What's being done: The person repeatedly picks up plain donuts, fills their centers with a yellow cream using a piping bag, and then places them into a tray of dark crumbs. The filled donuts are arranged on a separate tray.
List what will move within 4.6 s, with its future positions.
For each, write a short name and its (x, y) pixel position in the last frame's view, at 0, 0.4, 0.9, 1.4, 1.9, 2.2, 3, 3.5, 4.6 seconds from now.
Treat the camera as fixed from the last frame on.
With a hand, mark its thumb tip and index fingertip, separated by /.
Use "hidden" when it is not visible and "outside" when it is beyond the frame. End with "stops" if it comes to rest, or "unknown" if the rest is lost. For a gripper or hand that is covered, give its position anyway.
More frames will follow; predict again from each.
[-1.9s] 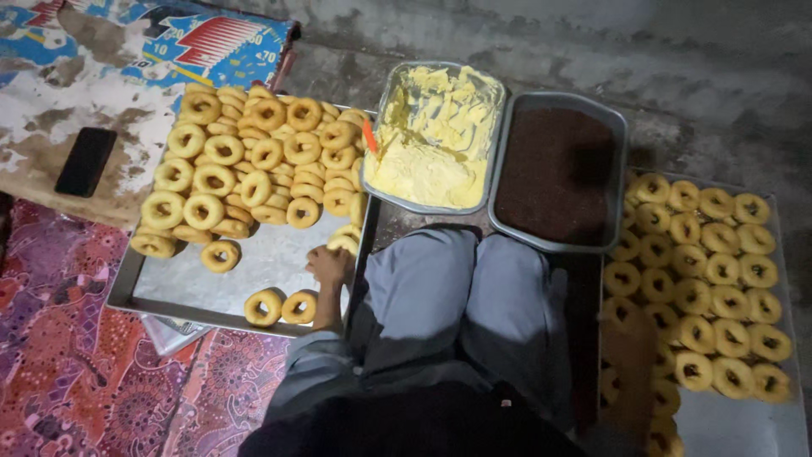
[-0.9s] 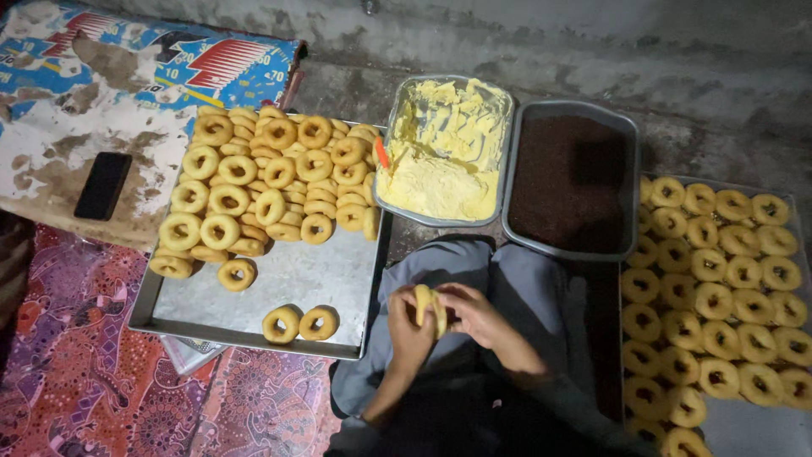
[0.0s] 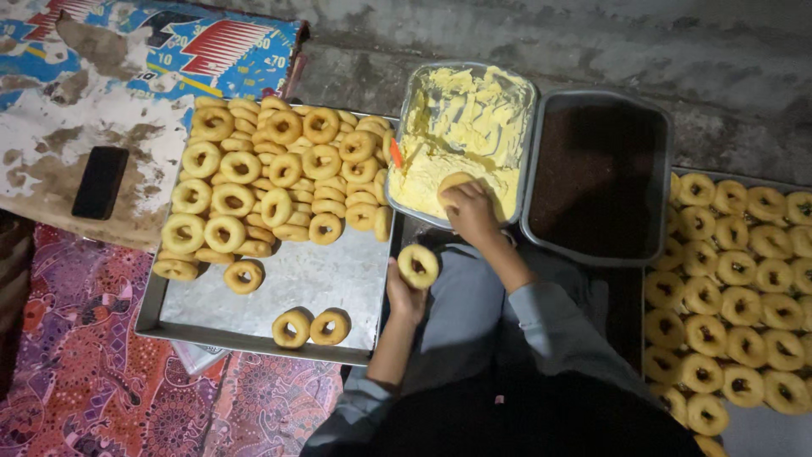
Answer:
pale ring donut: (417, 265) (422, 253) (436, 268) (519, 268) (576, 228) (584, 218) hidden hidden hidden
pale ring donut: (457, 188) (464, 199) (451, 244) (567, 236) (654, 235) (650, 216) outside outside hidden
golden ring donut: (291, 329) (291, 329) (291, 329) (291, 329) (291, 329) (291, 329) (291, 329) (291, 329) (450, 293)
golden ring donut: (330, 328) (330, 328) (330, 328) (330, 328) (330, 328) (330, 328) (330, 328) (330, 328) (461, 296)
left hand: (390, 261)/(413, 253) (400, 245)/(418, 237) (416, 255)/(436, 249) (499, 262)/(514, 258) (576, 223)/(579, 213) (568, 213)/(584, 209) (531, 257)/(541, 250) (506, 261)/(520, 252) (459, 303)/(446, 286)
right hand: (447, 210)/(442, 198) (450, 225)/(445, 213) (452, 266)/(448, 253) (553, 257)/(556, 239) (667, 240)/(661, 229) (635, 232)/(646, 216) outside outside (487, 325)/(492, 295)

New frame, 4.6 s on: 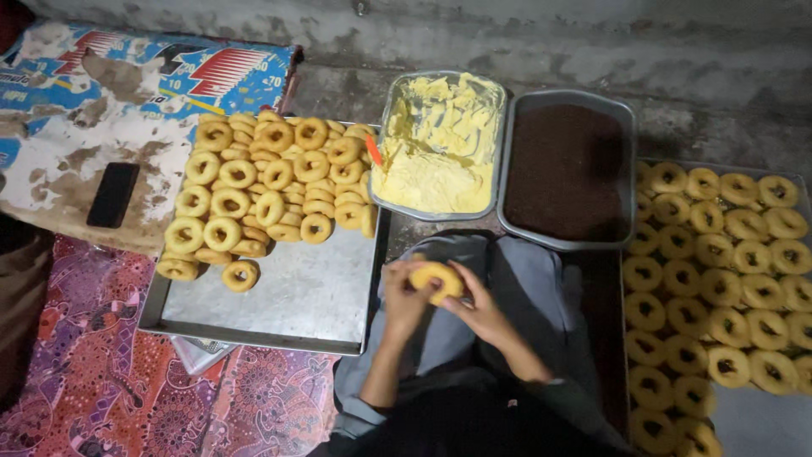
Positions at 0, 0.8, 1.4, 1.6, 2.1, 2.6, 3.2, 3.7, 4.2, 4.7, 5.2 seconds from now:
golden ring donut: (419, 273) (419, 273) (407, 280) (393, 276) (394, 269) (384, 234) (402, 237) (422, 235) (538, 186) (549, 171) (570, 190)
golden ring donut: (438, 282) (464, 276) (432, 282) (445, 259) (407, 238) (392, 223) (429, 191) (455, 220) (579, 188) (595, 197) (568, 181)
left hand: (427, 281)/(414, 266) (404, 277)/(399, 262) (397, 272)/(397, 254) (368, 270)/(395, 259) (379, 270)/(392, 256) (367, 230)/(388, 220) (377, 237)/(400, 226) (401, 233)/(422, 223) (529, 184)/(534, 185) (535, 170)/(546, 167) (551, 188)/(565, 185)
right hand: (453, 298)/(457, 270) (469, 267)/(462, 244) (438, 274)/(433, 257) (465, 257)/(452, 243) (408, 251)/(401, 238) (397, 231)/(392, 223) (421, 212)/(416, 204) (452, 242)/(449, 229) (582, 193)/(582, 182) (611, 194)/(610, 183) (598, 185)/(617, 173)

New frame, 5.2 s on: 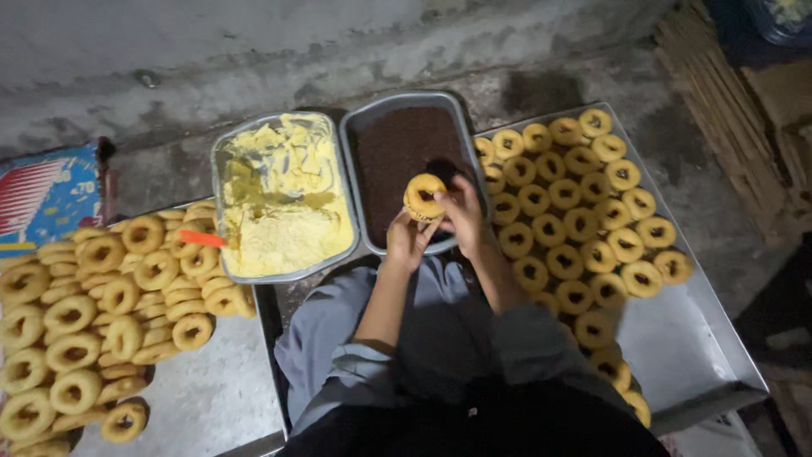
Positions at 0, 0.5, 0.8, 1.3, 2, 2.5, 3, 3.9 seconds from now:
golden ring donut: (425, 194) (659, 302) (625, 326) stops
metal tray of piled plain donuts: (133, 345) (133, 345) (133, 345) (133, 345) (133, 345) (133, 345) (141, 370) (147, 431)
left hand: (413, 207)/(424, 199) (351, 281)/(340, 271) (345, 316)/(331, 301) (335, 312)/(320, 305) (331, 314)/(323, 311) (182, 428)/outside outside outside
right hand: (444, 196)/(456, 178) (664, 304)/(664, 297) (691, 343)/(705, 344) (473, 198)/(478, 183) (394, 233)/(392, 213) (413, 220)/(413, 205) (424, 212)/(416, 211) (430, 213)/(425, 208)

